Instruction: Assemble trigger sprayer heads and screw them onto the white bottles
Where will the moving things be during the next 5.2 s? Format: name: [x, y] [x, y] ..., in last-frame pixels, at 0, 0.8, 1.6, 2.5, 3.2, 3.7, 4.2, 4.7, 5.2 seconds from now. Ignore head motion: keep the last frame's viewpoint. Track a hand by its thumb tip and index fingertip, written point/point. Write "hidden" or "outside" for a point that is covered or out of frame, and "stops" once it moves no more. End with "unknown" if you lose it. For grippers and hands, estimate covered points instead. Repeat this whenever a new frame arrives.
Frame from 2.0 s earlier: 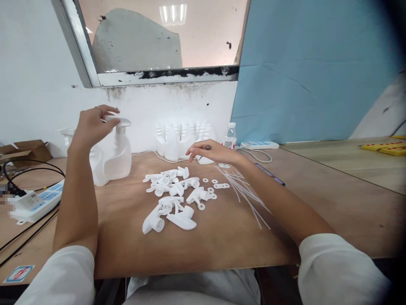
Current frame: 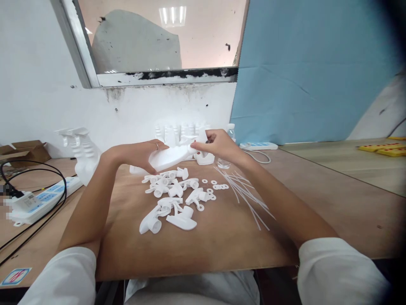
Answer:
white plastic bottle: [171, 157] [156, 162] [190, 149] [190, 148] [188, 151] stops
white trigger sprayer head: [201, 140] [232, 126] [284, 95] [277, 100] [215, 131] [208, 134] [199, 123] [194, 134] [190, 142]
clear-handled screwdriver: hidden [247, 121] [309, 92] [300, 96] [226, 131] [225, 131] [225, 131] [216, 135] [209, 146]
thin white dip tube: hidden [197, 134] [247, 97] [240, 100] hidden hidden hidden hidden hidden
left hand: [158, 174]/[170, 152] [148, 171]/[167, 161] [201, 155]/[184, 140] [187, 150]/[182, 139] [214, 147]/[221, 122] [205, 136]/[207, 134] [195, 131]/[198, 120] [200, 141]/[197, 134] [192, 148]/[192, 141]
right hand: [191, 145]/[201, 149] [221, 131]/[221, 124] [270, 100]/[275, 91] [263, 106]/[268, 97] [210, 143]/[210, 127] [204, 147]/[208, 120] [214, 131]/[211, 135] [209, 136]/[210, 143] [203, 145]/[209, 151]

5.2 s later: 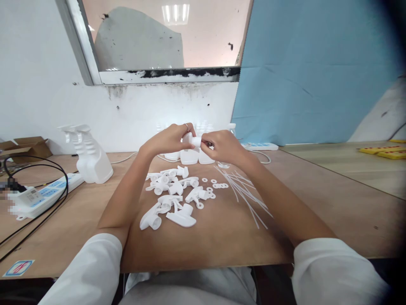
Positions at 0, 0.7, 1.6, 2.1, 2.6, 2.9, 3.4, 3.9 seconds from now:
white trigger sprayer head: [191, 141] [191, 136] [133, 111] [141, 112] [160, 122] [171, 128] [182, 140] [182, 138]
clear-handled screwdriver: [210, 145] [211, 143] [254, 140] [244, 137] [238, 135] [235, 135] [215, 136] [212, 138]
left hand: [193, 146]/[193, 140] [191, 141]/[192, 134] [142, 101]/[136, 105] [140, 103]/[138, 101] unknown
right hand: [203, 144]/[209, 150] [202, 137]/[215, 148] [219, 130]/[252, 148] [223, 143]/[239, 149] [227, 146]/[233, 149] [232, 112]/[227, 125] [212, 129]/[205, 140] [205, 141]/[197, 139]

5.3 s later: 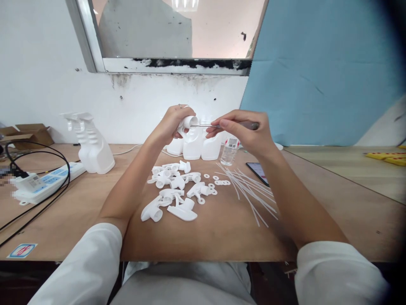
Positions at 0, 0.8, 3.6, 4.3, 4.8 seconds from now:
clear-handled screwdriver: [230, 125] [221, 127] [228, 151] [228, 151] [234, 131]
white plastic bottle: [96, 152] [96, 152] [96, 152] [109, 151] [152, 152]
white trigger sprayer head: [84, 120] [84, 120] hidden [102, 115] [163, 97]
left hand: [194, 115]/[190, 118] [192, 110]/[189, 117] [117, 118]/[99, 101] [97, 115]/[103, 113] [152, 87]/[154, 84]
right hand: [219, 122]/[214, 126] [212, 130]/[204, 127] [220, 167]/[219, 166] [221, 166]/[220, 167] [212, 140]/[211, 148]

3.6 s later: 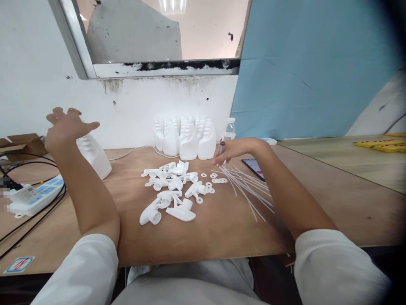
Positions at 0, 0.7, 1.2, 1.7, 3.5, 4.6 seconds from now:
clear-handled screwdriver: [221, 149] [222, 149] [225, 130] [223, 115] [240, 111] [218, 131]
white plastic bottle: [97, 158] [102, 157] [137, 156] [202, 160] [191, 134] [184, 136]
white trigger sprayer head: hidden [94, 122] [150, 103] hidden [225, 100] [225, 122]
left hand: [110, 124]/[91, 108] [90, 122]/[95, 120] [142, 92]/[143, 89] [193, 103]/[190, 106] [178, 158]/[189, 131] [169, 153]/[181, 126]
right hand: [215, 166]/[214, 165] [216, 165]/[216, 166] [204, 139]/[205, 148] [199, 127]/[223, 120] [214, 112]/[223, 116] [218, 128]/[210, 125]

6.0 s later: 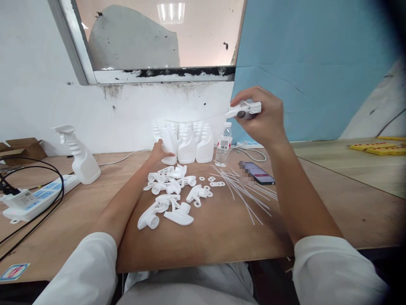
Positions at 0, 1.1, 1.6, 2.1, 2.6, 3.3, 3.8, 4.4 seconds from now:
clear-handled screwdriver: [242, 114] [240, 116] [239, 116] [236, 117] [235, 117] [230, 120] [210, 145] [216, 132]
white plastic bottle: [167, 145] [169, 145] [171, 147] [171, 147] [171, 147] [170, 160] stops
white trigger sprayer head: [245, 108] [243, 111] [243, 111] [239, 112] [237, 112] [227, 112] [207, 137] [194, 131]
thin white dip tube: [200, 119] [201, 122] [202, 122] [201, 122] hidden hidden hidden [251, 121]
left hand: [174, 156]/[164, 143] [168, 156]/[163, 146] [170, 158]/[167, 148] [170, 155]/[167, 146] [170, 156]/[166, 145] [166, 121]/[164, 114] [204, 144]/[204, 135] [197, 137]/[196, 128]
right hand: [237, 112]/[233, 110] [234, 115]/[229, 112] [234, 114]/[230, 112] [231, 119]/[227, 113] [222, 121]/[224, 109] [217, 123]/[227, 121] [205, 147]/[208, 137] [201, 136]/[203, 128]

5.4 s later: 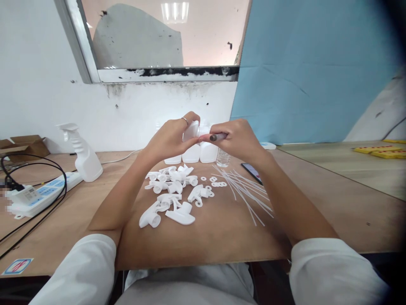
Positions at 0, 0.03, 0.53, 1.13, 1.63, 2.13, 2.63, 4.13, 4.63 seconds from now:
clear-handled screwdriver: [218, 137] [218, 137] [227, 131] [233, 126] [241, 120] [219, 144] [220, 143] [219, 150] [220, 149]
white trigger sprayer head: [192, 132] [192, 132] [172, 113] [175, 126] [182, 137] [186, 150] [186, 144] [188, 149] [190, 152]
left hand: [207, 140]/[198, 128] [206, 139]/[198, 128] [178, 120]/[175, 108] [176, 133]/[182, 123] [183, 143]/[191, 135] [186, 155]/[194, 149] [187, 149]/[194, 142] [186, 154]/[195, 148] [186, 157]/[198, 152]
right hand: [200, 134]/[222, 144] [199, 134]/[222, 144] [220, 136]/[231, 144] [229, 146]/[236, 151] [225, 108]/[217, 130] [204, 151]/[197, 149] [205, 146]/[196, 146] [206, 158]/[198, 161] [206, 158]/[201, 161]

